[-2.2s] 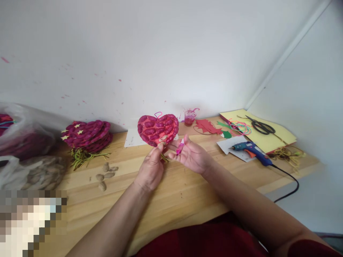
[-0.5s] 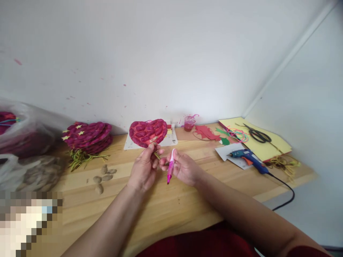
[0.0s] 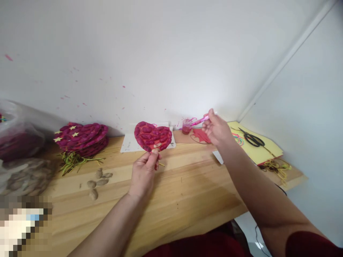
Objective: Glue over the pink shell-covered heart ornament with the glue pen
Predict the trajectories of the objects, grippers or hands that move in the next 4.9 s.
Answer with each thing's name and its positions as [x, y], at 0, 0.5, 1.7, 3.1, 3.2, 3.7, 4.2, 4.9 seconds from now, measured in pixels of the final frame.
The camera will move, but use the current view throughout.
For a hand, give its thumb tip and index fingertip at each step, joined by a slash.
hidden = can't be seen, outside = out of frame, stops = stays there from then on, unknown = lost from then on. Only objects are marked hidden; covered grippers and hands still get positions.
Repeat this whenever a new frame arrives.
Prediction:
pink shell-covered heart ornament: [153, 136] [157, 138] [159, 137] [165, 138] [165, 138] [165, 138] [162, 136] [160, 138]
pink and white glue pen: [199, 121] [190, 120] [186, 140] [181, 150] [180, 150] [183, 149] [180, 152] [179, 151]
left hand: [159, 149]/[159, 159] [162, 151]/[163, 161] [165, 153]/[164, 163] [165, 156]/[163, 165] [165, 156]/[163, 166] [166, 156]/[163, 166] [165, 154]/[164, 164] [166, 153]/[162, 166]
right hand: [207, 108]/[204, 119] [187, 119]/[190, 121] [189, 136]/[188, 135] [180, 151]/[180, 148] [180, 151]/[180, 148] [182, 150]/[181, 148] [180, 152]/[179, 150] [179, 152]/[178, 151]

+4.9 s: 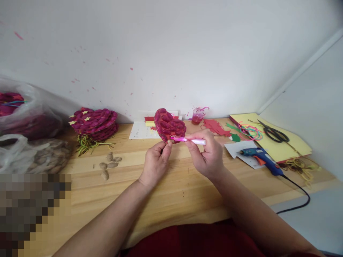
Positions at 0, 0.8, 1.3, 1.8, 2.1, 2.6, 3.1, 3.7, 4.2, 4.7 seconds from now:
left hand: [174, 142]/[170, 154] [174, 143]/[167, 156] [172, 141]/[165, 156] [171, 141]/[166, 155] [173, 142]/[166, 156] [172, 142]/[167, 156] [173, 141]/[166, 155] stops
right hand: [188, 142]/[187, 140] [193, 139]/[192, 136] [195, 136]/[194, 133] [190, 141]/[190, 139] [186, 143]/[186, 141] [189, 141]/[188, 139] [190, 139]/[190, 138] stops

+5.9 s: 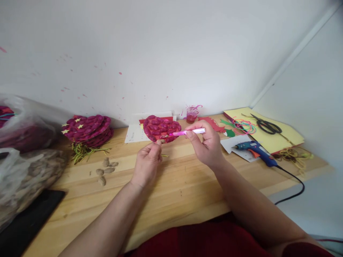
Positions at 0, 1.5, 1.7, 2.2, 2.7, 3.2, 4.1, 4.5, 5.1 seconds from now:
right hand: [187, 133]/[187, 131] [187, 130]/[187, 129] [187, 130]/[187, 130] [189, 126]/[190, 128] [189, 127]/[190, 128] [188, 128]/[188, 129] [188, 131]/[188, 130] stops

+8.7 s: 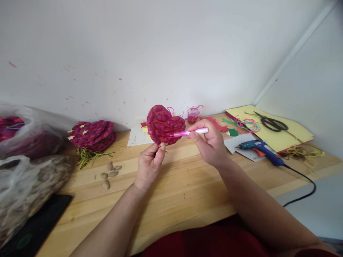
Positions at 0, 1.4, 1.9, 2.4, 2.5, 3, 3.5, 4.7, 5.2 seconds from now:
pink shell-covered heart ornament: [165, 126] [160, 124] [161, 124] [158, 123] [158, 123] [158, 124] [155, 126] [160, 129] [162, 125]
pink and white glue pen: [190, 133] [188, 135] [188, 135] [188, 134] [186, 134] [186, 133] [195, 125] [199, 105] [193, 132]
left hand: [165, 146]/[158, 159] [163, 146]/[162, 156] [164, 146]/[160, 158] [161, 144]/[158, 159] [160, 143]/[158, 158] [158, 142]/[155, 158] [158, 141]/[154, 156] [162, 143]/[157, 157] [163, 144]/[161, 157]
right hand: [191, 132]/[189, 131] [190, 136]/[189, 133] [190, 136]/[188, 133] [190, 135]/[188, 133] [189, 134]/[188, 131] [188, 133]/[187, 131] [199, 121]/[198, 121] [197, 103]/[199, 105] [195, 126]/[195, 130]

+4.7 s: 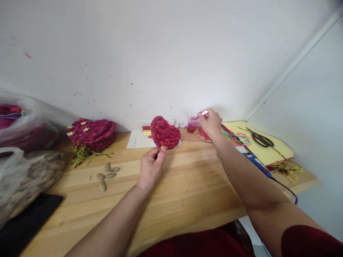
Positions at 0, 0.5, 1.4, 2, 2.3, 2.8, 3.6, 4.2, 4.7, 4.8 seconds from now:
pink and white glue pen: [200, 116] [197, 140] [196, 142] [196, 143] [196, 144] [194, 146] [192, 145] stops
right hand: [199, 114]/[200, 115] [200, 135]/[199, 138] [197, 141]/[196, 140] [196, 143]/[196, 141] [195, 144]/[196, 142] [192, 146]/[194, 144] [192, 145]/[193, 144] [192, 145]/[192, 144] [189, 148]/[190, 146] [189, 147]/[190, 146]

